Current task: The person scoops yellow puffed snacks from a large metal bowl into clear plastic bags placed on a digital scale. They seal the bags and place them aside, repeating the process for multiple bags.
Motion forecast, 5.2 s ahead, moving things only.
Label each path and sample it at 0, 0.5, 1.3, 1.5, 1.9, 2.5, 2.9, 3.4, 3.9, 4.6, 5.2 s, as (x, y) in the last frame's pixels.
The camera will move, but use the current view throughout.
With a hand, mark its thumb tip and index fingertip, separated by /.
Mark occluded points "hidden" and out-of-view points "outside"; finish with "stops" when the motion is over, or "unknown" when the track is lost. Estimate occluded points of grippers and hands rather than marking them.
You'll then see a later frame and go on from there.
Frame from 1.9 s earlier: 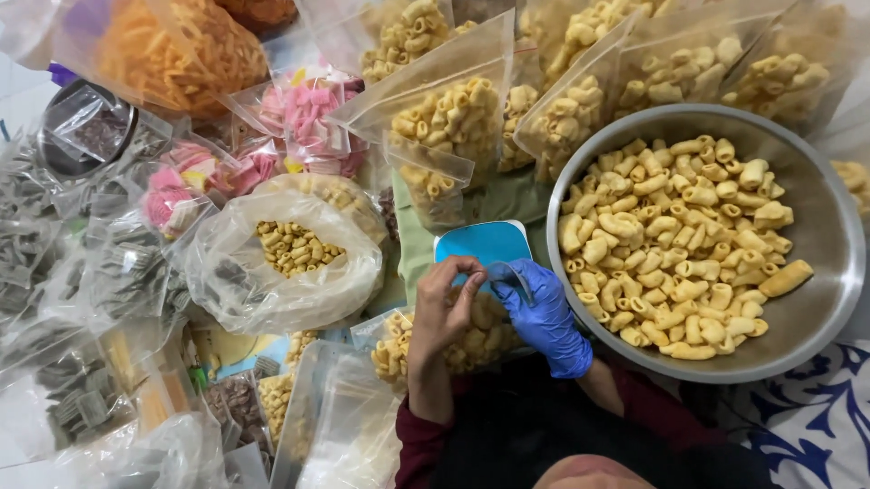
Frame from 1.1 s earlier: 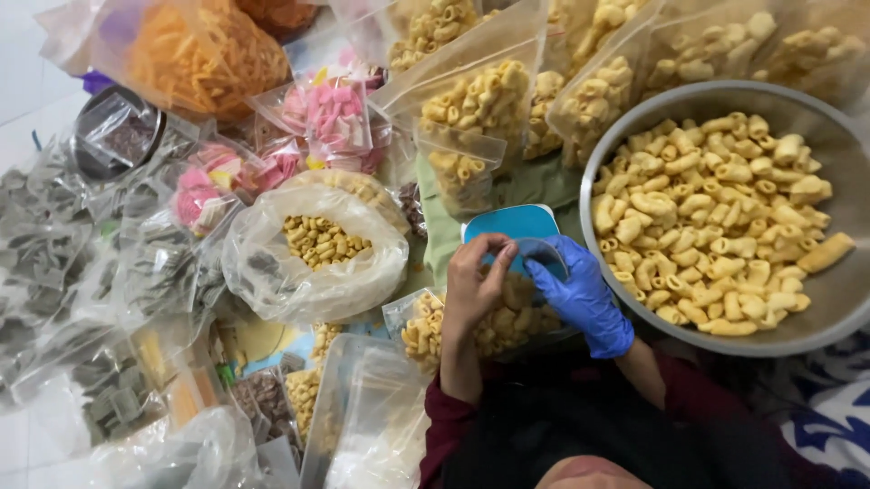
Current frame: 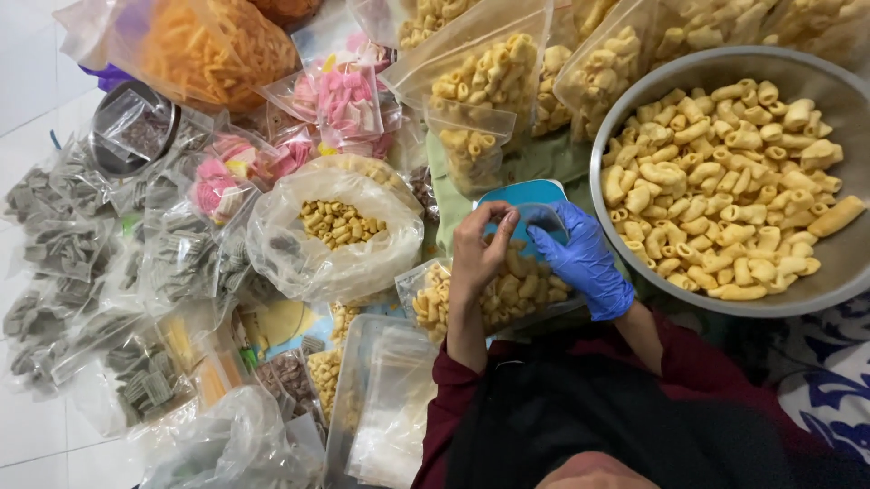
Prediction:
left hand: (519, 216)/(516, 214) (527, 220)/(522, 212) (529, 222)/(532, 218) (538, 230)/(535, 218) (539, 230)/(535, 225) (533, 229)/(531, 225) (531, 229)/(529, 224) (528, 226)/(526, 223) (526, 227)/(524, 223) (525, 226)/(523, 222) (518, 228)/(516, 220)
right hand: (527, 231)/(527, 220) (539, 237)/(542, 229) (550, 243)/(555, 246) (549, 244)/(551, 242) (542, 238)/(541, 238) (544, 241)/(542, 237) (550, 252)/(547, 237) (551, 260)/(551, 248) (549, 255)/(550, 248) (542, 250)/(541, 243) (533, 250)/(534, 243)

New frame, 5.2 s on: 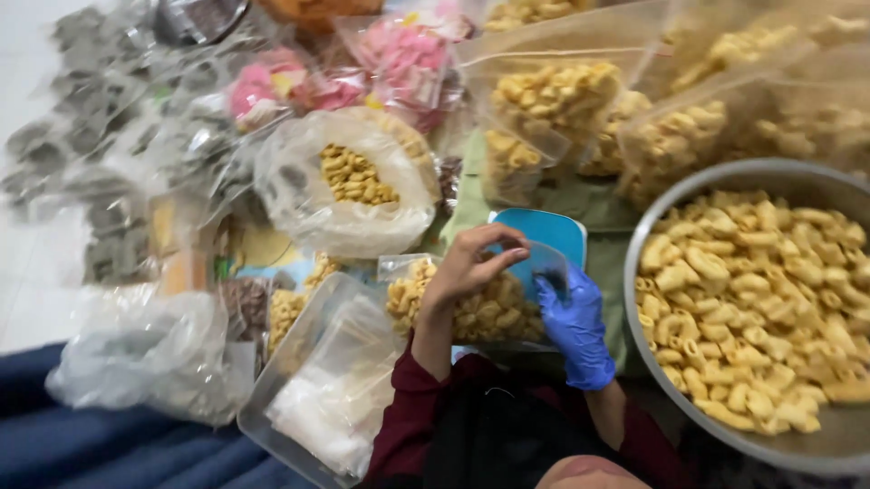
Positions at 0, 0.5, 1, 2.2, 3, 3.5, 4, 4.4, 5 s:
left hand: (527, 255)/(528, 246) (525, 252)/(527, 244) (529, 259)/(529, 248) (528, 260)/(531, 250) (536, 262)/(535, 253) (539, 261)/(540, 253) (535, 255)/(533, 251) (505, 230)/(505, 228) (496, 221)/(494, 218)
right hand: (533, 282)/(537, 275) (534, 275)/(535, 268) (533, 270)/(533, 264) (527, 266)/(531, 260) (545, 299)/(548, 294) (549, 308)/(552, 300) (560, 329)/(562, 315) (562, 331)/(564, 318) (552, 317)/(556, 309)

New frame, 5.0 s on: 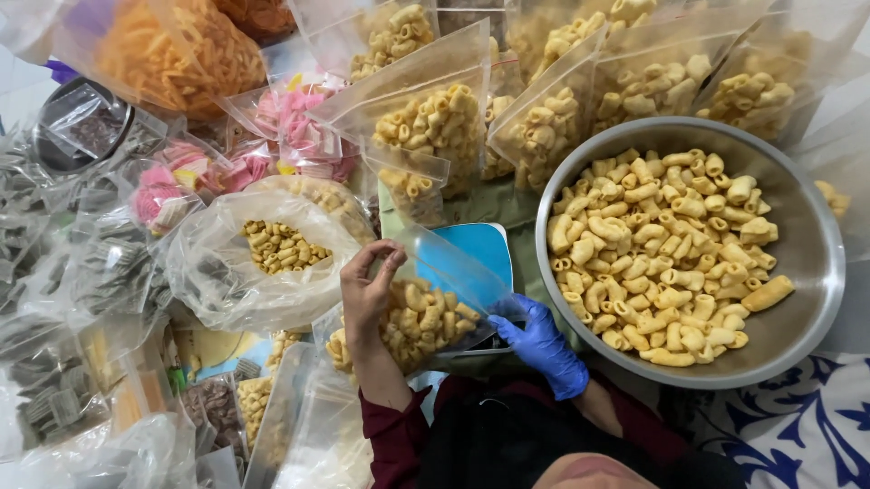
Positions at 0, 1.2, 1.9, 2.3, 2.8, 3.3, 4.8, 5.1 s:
clear zip bag of yellow puffed snacks: (426, 310) (434, 320) (434, 319) (436, 318) (434, 322) stops
left hand: (405, 252)/(402, 250) (430, 266)/(429, 263) (428, 264)/(425, 261) (428, 264)/(426, 260) (433, 271)/(433, 270) (441, 276)/(441, 271) stops
right hand: (489, 322)/(492, 314) (486, 323)/(485, 318) (483, 320)/(480, 313) (481, 318)/(478, 310) (486, 331)/(484, 320) (484, 324)/(479, 314) (476, 314)/(473, 305) (478, 315)/(475, 308)

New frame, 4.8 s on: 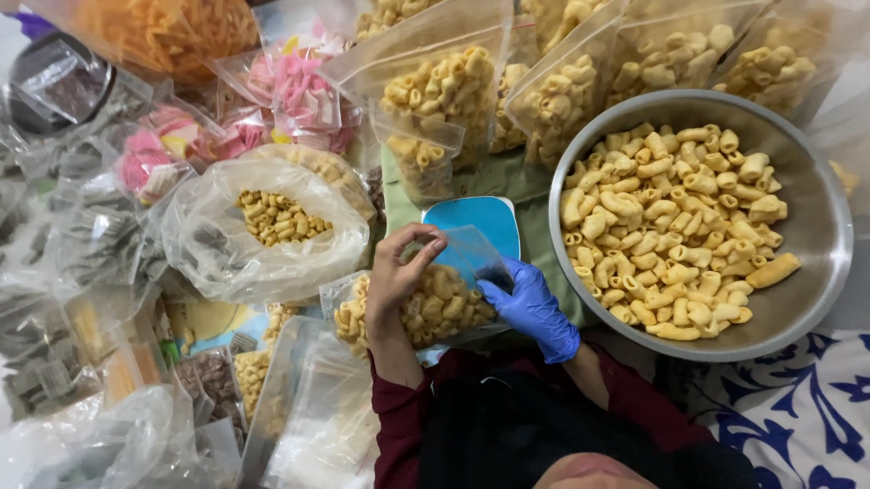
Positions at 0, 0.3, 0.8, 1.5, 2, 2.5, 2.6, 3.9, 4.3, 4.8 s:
right hand: (482, 287)/(478, 278) (484, 288)/(480, 282) (484, 286)/(482, 279) (480, 278)/(478, 269) (476, 275)/(472, 268) (473, 273)/(472, 268) (472, 272)/(472, 267) (467, 267)/(470, 264) stops

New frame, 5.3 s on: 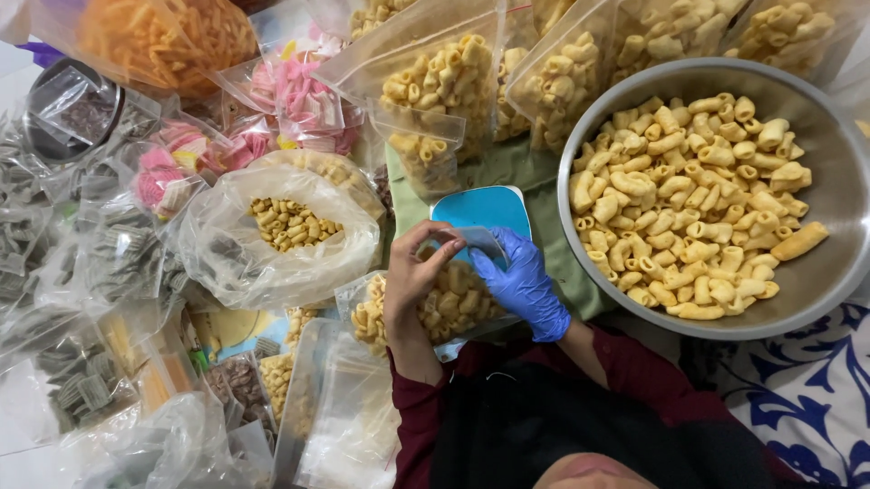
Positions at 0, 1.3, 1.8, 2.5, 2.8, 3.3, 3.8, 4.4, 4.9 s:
clear zip bag of yellow puffed snacks: (454, 291) (459, 291) (458, 288) (461, 291) (462, 288) (461, 288) (463, 291) (449, 293) (423, 283)
left hand: (468, 242)/(461, 237) (463, 237)/(464, 235) (460, 234)/(461, 234) (463, 237)/(463, 236) (457, 232)/(459, 232) (459, 236)/(459, 234) (461, 237)/(462, 236) (437, 237)/(437, 236) (320, 255)/(334, 265)
right hand: (471, 252)/(473, 247) (502, 292)/(511, 283) (504, 293)/(509, 287) (511, 303)/(514, 290) (508, 293)/(512, 284) (502, 292)/(508, 285) (507, 301)/(511, 289) (518, 305)/(516, 290) (505, 304)/(509, 272)

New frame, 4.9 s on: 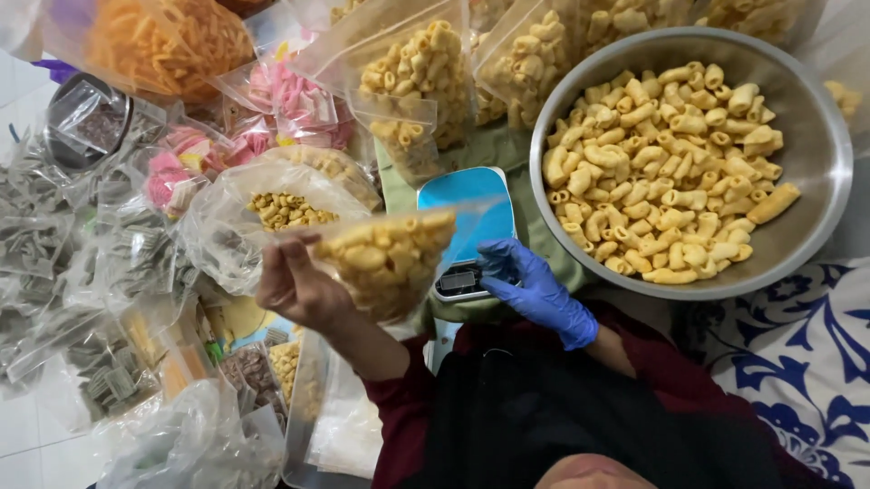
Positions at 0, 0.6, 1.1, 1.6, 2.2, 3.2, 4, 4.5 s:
clear zip bag of yellow puffed snacks: (387, 258) (456, 123) (470, 161) (502, 126) stops
open white plastic bag of small snacks: (272, 225) (272, 225) (272, 225) (272, 225) (272, 225) (205, 256) (171, 246) (171, 246)
clear bulk bag of pale snacks: (333, 170) (333, 170) (333, 170) (333, 170) (333, 170) (300, 213) (256, 209) (256, 209)
left hand: (292, 236)/(307, 246) (367, 156)/(364, 146) (384, 227)/(385, 196) (470, 198)/(437, 158) (348, 266)/(353, 262) (264, 286)/(277, 280) (328, 97)/(287, 78) (259, 124)/(249, 118)
right hand: (479, 281)/(481, 250) (459, 233)/(499, 173) (489, 233)/(573, 162) (491, 218)/(537, 153) (462, 256)/(473, 219) (467, 256)/(481, 213) stops

